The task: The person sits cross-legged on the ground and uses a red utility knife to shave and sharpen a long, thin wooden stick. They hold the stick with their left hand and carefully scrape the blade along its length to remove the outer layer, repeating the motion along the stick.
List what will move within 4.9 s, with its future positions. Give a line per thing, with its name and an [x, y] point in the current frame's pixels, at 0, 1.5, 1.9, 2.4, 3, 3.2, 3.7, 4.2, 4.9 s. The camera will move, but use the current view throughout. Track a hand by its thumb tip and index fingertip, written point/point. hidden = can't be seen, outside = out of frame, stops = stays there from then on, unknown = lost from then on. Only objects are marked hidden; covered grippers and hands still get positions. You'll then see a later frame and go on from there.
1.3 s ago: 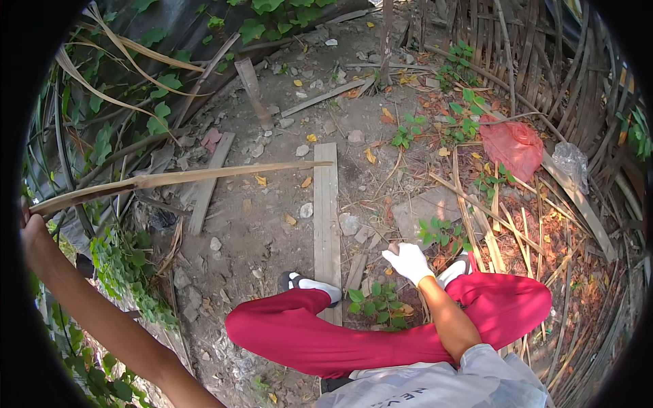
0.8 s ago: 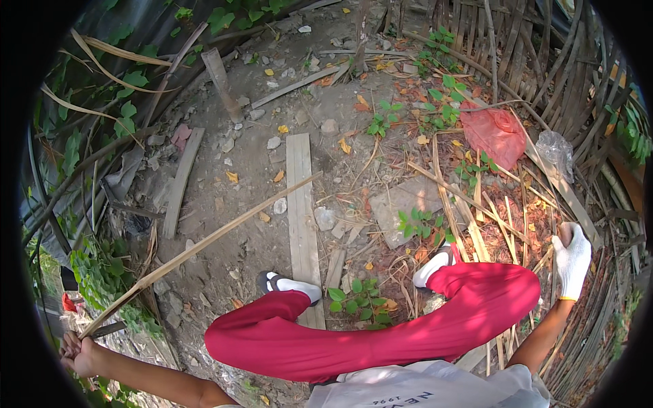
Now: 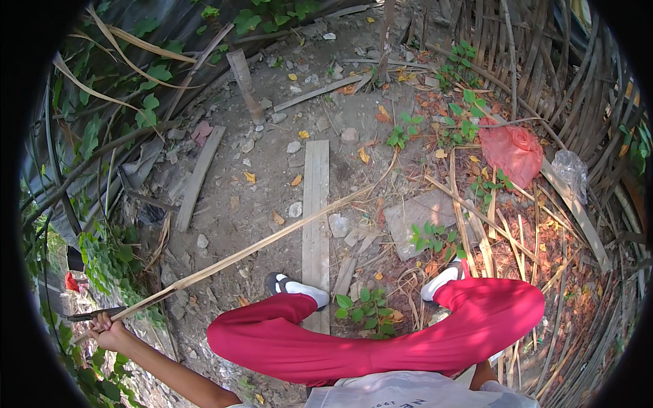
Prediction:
long thin wooden stick: [209, 271] [262, 244] [262, 249] [259, 253] [283, 258] [316, 226] [360, 184] [380, 23] [201, 255]
red utility knife: hidden [604, 251] [511, 209] [365, 224] [426, 210] [461, 203] [498, 200] [387, 77] [440, 95]
left hand: [87, 332]/[92, 322] [142, 345]/[145, 335] [148, 360]/[149, 351] [145, 356]/[145, 346] [146, 310]/[155, 297] [165, 290]/[181, 281] [180, 277]/[190, 280] [336, 256]/[358, 240] [267, 245]/[261, 244]
right hand: [502, 301]/[500, 303] [601, 238]/[602, 234] [494, 201]/[482, 197] [342, 227]/[342, 223] [424, 181]/[416, 183] [474, 169]/[461, 173] [515, 169]/[505, 170] [343, 79]/[351, 85] [422, 132]/[409, 115]

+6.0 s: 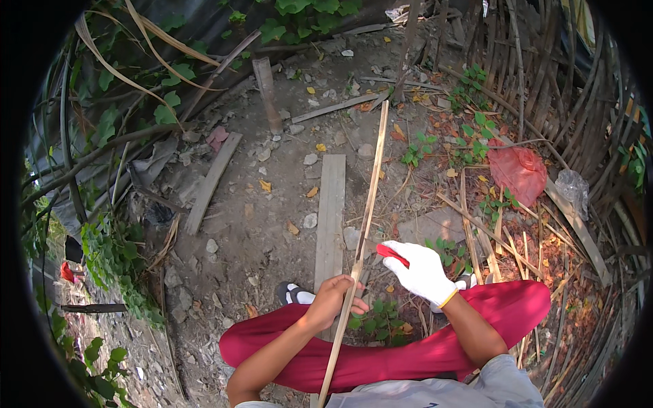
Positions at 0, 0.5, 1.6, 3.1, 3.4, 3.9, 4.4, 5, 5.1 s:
long thin wooden stick: [358, 265] [358, 266] [341, 325] [339, 290] [351, 310] [340, 314] [338, 296] stops
red utility knife: [391, 254] [376, 276] [385, 239] [357, 282] [383, 250] [425, 233] [365, 280] [353, 289] [352, 291]
left hand: [348, 276]/[359, 277] [349, 283]/[362, 287] [321, 359]/[333, 369] [334, 294]/[345, 302] [341, 321]/[352, 331] [313, 367]/[327, 377] [330, 311]/[343, 317] [331, 303]/[343, 311] [330, 305]/[341, 312]
right hand: [393, 256]/[393, 240] [377, 279]/[379, 264] [380, 238]/[388, 243] [355, 285]/[361, 280] [376, 250]/[382, 253] [416, 230]/[422, 237] [365, 281]/[367, 278] [351, 295]/[358, 286] [350, 296]/[357, 287]

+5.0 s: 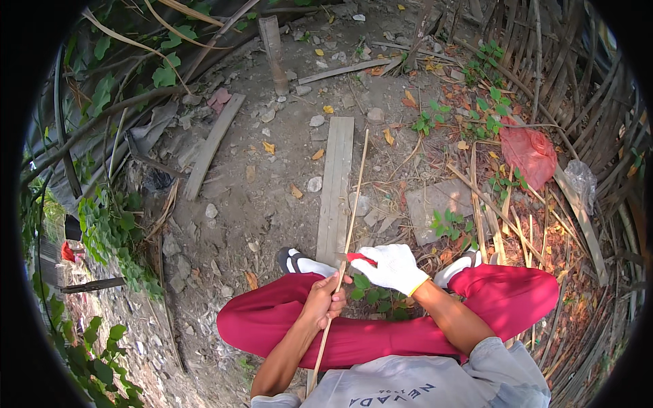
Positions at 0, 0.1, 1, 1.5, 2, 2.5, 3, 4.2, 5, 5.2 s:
long thin wooden stick: [342, 268] [343, 265] [356, 279] [337, 295] [330, 260] [341, 258] [342, 250] [335, 264] [342, 267] [347, 275]
red utility knife: [360, 258] [359, 260] [392, 223] [423, 212] [411, 228] [417, 205] [361, 255] [350, 259] [364, 237] [378, 227]
left hand: [336, 273]/[348, 282] [335, 274]/[346, 283] [342, 298]/[352, 309] [303, 346]/[317, 355] [323, 283]/[334, 292] [342, 277]/[345, 279] [334, 271]/[351, 282] [333, 270]/[336, 282] [340, 273]/[339, 285] [343, 283]/[340, 295]
right hand: [358, 265]/[365, 255] [356, 266]/[364, 256] [388, 224]/[395, 228] [417, 211]/[425, 222] [407, 233]/[416, 233] [414, 208]/[419, 207] [359, 261]/[364, 252] [348, 265]/[357, 257] [362, 240]/[371, 240] [370, 232]/[376, 233]

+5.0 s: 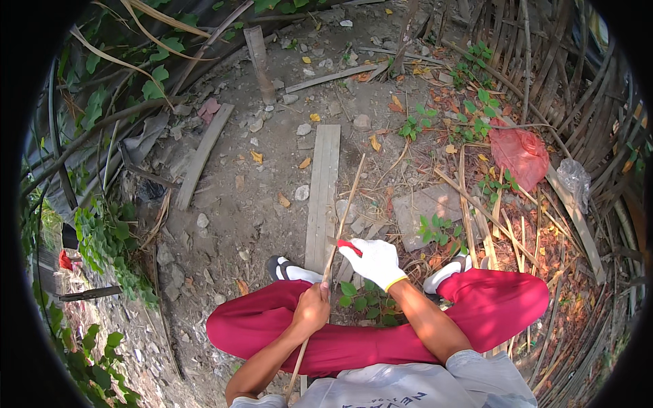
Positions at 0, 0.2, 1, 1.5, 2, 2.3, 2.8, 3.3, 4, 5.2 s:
long thin wooden stick: [326, 275] [332, 283] [317, 300] [300, 308] [317, 300] [315, 302] [323, 299] [336, 287] [314, 289] [331, 286]
red utility knife: [348, 246] [362, 235] [362, 218] [408, 204] [413, 188] [400, 189] [405, 185] [396, 195] [410, 203] [361, 231]
left hand: [324, 282]/[324, 293] [327, 292]/[325, 303] [310, 326]/[311, 338] [284, 354]/[287, 364] [301, 345]/[303, 350] [300, 348]/[302, 352] [301, 345]/[313, 349] [303, 344]/[320, 352] [292, 345]/[308, 350] [331, 298]/[337, 297]
right hand: [345, 249]/[355, 248] [353, 240]/[361, 241] [357, 219]/[367, 226] [397, 202]/[410, 208] [398, 188]/[402, 198] [387, 192]/[388, 195] [392, 190]/[391, 184] [388, 194]/[383, 189] [399, 202]/[398, 204] [355, 233]/[368, 238]

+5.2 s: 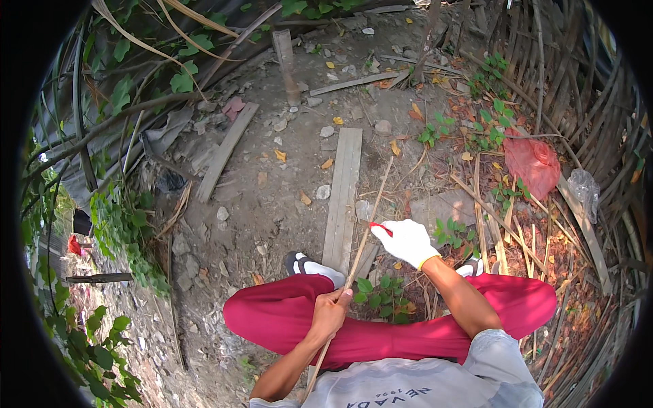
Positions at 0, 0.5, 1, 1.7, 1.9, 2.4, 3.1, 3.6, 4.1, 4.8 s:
long thin wooden stick: [350, 278] [339, 298] [311, 274] [331, 268] [331, 267] [328, 266] [328, 260] [352, 282] [313, 294] [342, 268]
red utility knife: [381, 227] [391, 204] [421, 212] [347, 264] [346, 261] [343, 256] [348, 256] [392, 212] [418, 204] [360, 253]
left hand: [349, 289]/[355, 290] [326, 330]/[333, 333] [301, 313]/[315, 316] [330, 278]/[339, 281] [331, 278]/[339, 278] [330, 274]/[333, 273] [327, 276]/[332, 275] [346, 305]/[348, 304] [303, 338]/[308, 337] [341, 282]/[349, 282]
right hand: [375, 228]/[387, 234] [391, 202]/[400, 213] [416, 215]/[426, 215] [346, 270]/[358, 265] [346, 267]/[357, 262] [346, 257]/[357, 255] [348, 263]/[355, 255] [387, 211]/[396, 219] [416, 203]/[426, 212] [359, 257]/[369, 257]

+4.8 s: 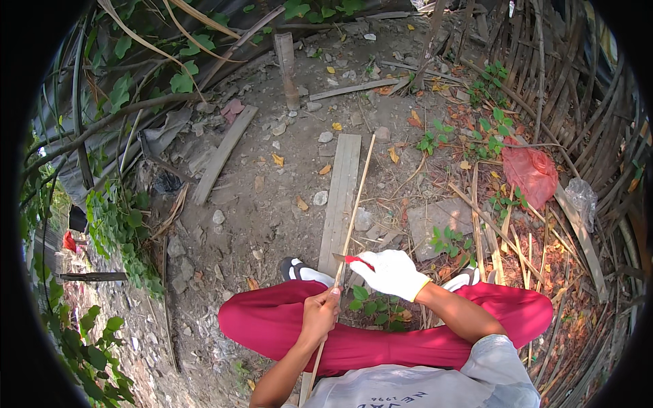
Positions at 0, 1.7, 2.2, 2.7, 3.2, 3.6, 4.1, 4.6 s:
long thin wooden stick: [339, 275] [342, 286] [329, 283] [327, 275] [327, 267] [335, 269] stops
red utility knife: [357, 261] [388, 221] [399, 250] [378, 223] [377, 222] [384, 220] [375, 226] [354, 259]
left hand: [337, 290]/[345, 290] [328, 328]/[333, 323] [320, 324]/[326, 322] [319, 319]/[326, 315] [319, 293]/[336, 295] [322, 293]/[344, 300] [326, 293]/[340, 303] [329, 283]/[340, 296]
right hand: [356, 265]/[365, 265] [390, 232]/[397, 214] [405, 255]/[404, 253] [383, 234]/[385, 219] [375, 232]/[376, 231] [380, 226]/[381, 228] [373, 235]/[377, 228] [355, 264]/[361, 256]

